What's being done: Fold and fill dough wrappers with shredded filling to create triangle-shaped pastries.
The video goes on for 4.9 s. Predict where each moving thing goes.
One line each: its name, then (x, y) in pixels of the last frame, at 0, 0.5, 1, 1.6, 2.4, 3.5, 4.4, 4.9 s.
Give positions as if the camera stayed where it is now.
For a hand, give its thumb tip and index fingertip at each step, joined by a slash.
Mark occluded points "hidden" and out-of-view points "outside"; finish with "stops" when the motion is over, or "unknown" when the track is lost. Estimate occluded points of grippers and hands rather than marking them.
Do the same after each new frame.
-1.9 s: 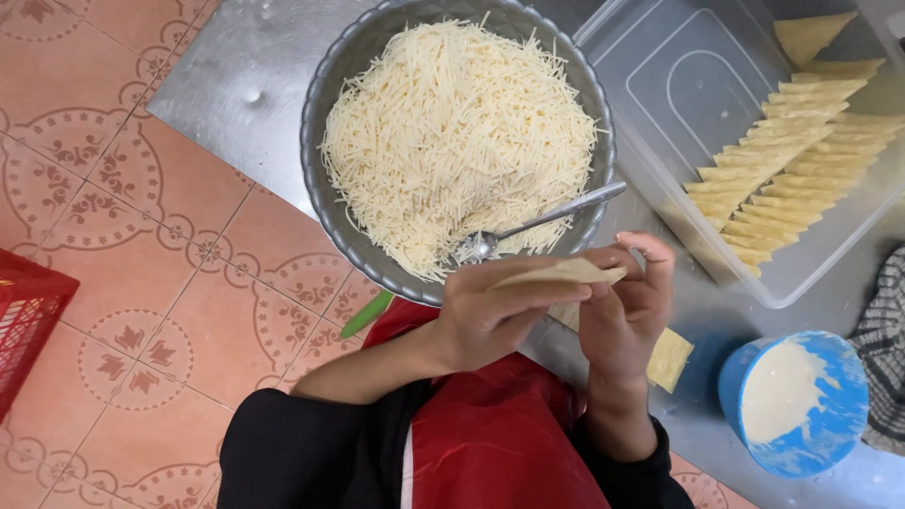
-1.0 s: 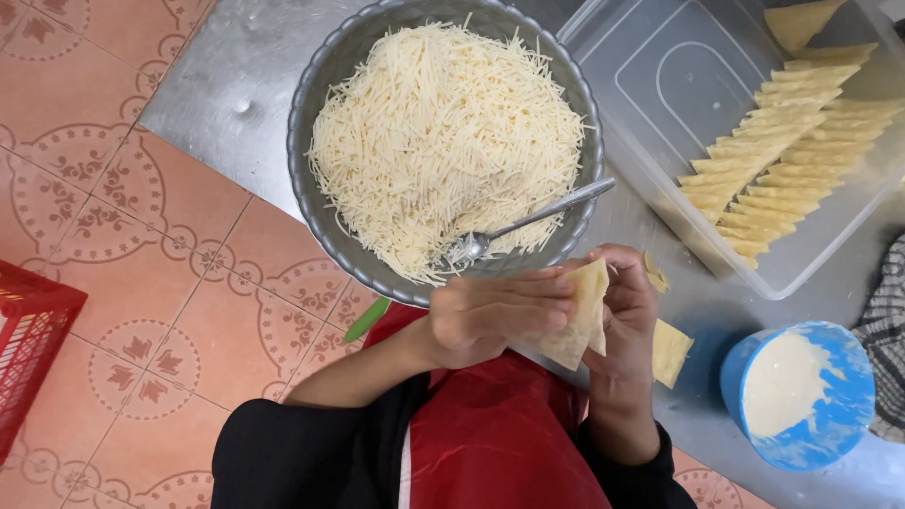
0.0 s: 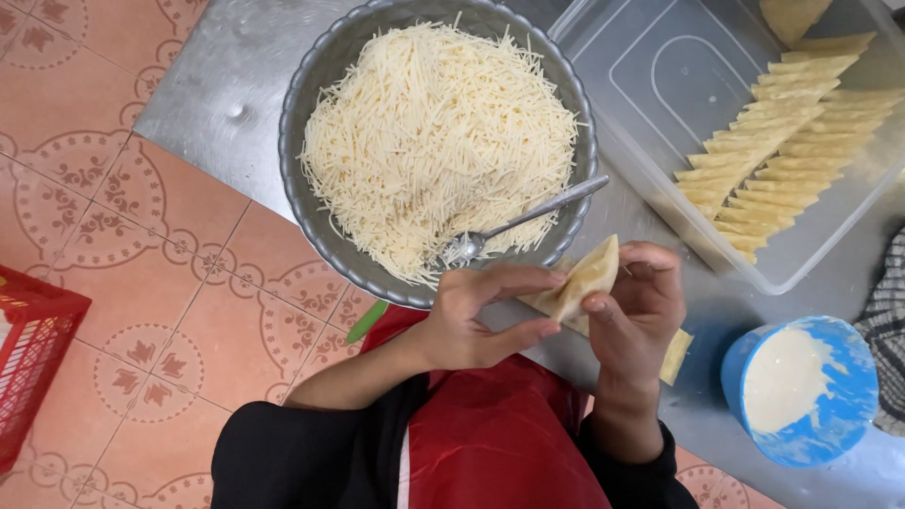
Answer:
triangular folded dough pastry: (588, 280) (582, 280) (587, 284) (580, 320) (616, 313) (698, 370) (675, 312) (657, 316)
left hand: (551, 329)/(553, 276) (550, 299)/(564, 253) (569, 298)/(582, 262) (571, 339)/(591, 309) (612, 334)/(632, 298) (689, 394)/(718, 346) (675, 334)/(687, 278) (653, 350)/(673, 300)
right hand: (592, 303)/(625, 257) (577, 302)/(622, 258) (572, 303)/(626, 256) (731, 326)/(767, 316) (830, 383)/(800, 371) (884, 463)/(750, 386) (726, 404)/(703, 358) (741, 424)/(695, 354)

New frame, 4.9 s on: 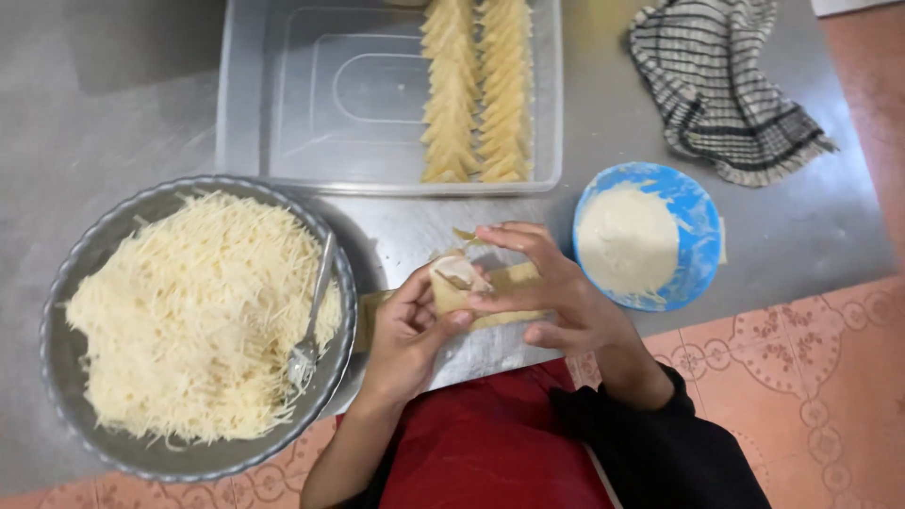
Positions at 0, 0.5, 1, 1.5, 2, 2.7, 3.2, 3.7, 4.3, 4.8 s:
triangular folded dough pastry: (458, 286) (463, 295) (460, 309) (468, 335) (467, 352) (450, 350) (455, 348) (505, 291) (502, 293) (320, 259)
left hand: (473, 315)/(465, 261) (446, 305)/(438, 267) (438, 318)/(435, 277) (454, 334)/(448, 311) (456, 356)/(448, 329) (427, 349)/(432, 329) (437, 344)/(432, 330) (488, 295)/(490, 280) (480, 289)/(480, 274) (337, 266)/(323, 227)
right hand: (530, 336)/(482, 302) (485, 303)/(497, 269) (487, 310)/(493, 290) (485, 321)/(482, 302) (477, 327)/(472, 307) (465, 328)/(461, 312) (465, 328)/(465, 312) (525, 290)/(533, 272) (532, 279)/(541, 266) (505, 254)/(506, 240)

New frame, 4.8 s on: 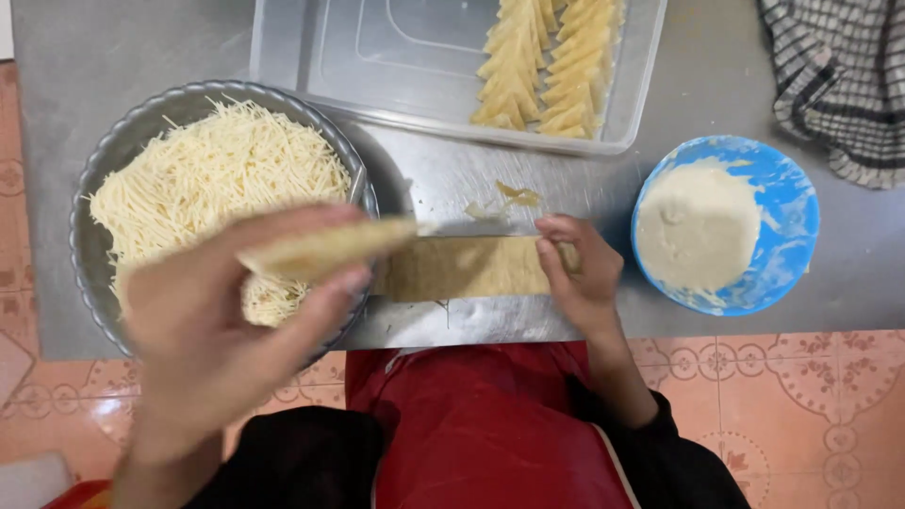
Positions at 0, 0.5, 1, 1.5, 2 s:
triangular folded dough pastry: (328, 249) outside outside outside outside
left hand: (347, 258)/(334, 213) outside outside outside unknown
right hand: (547, 240)/(551, 225) (531, 242)/(536, 220) (529, 254)/(534, 229) (554, 266)/(567, 239) (556, 267)/(570, 236)

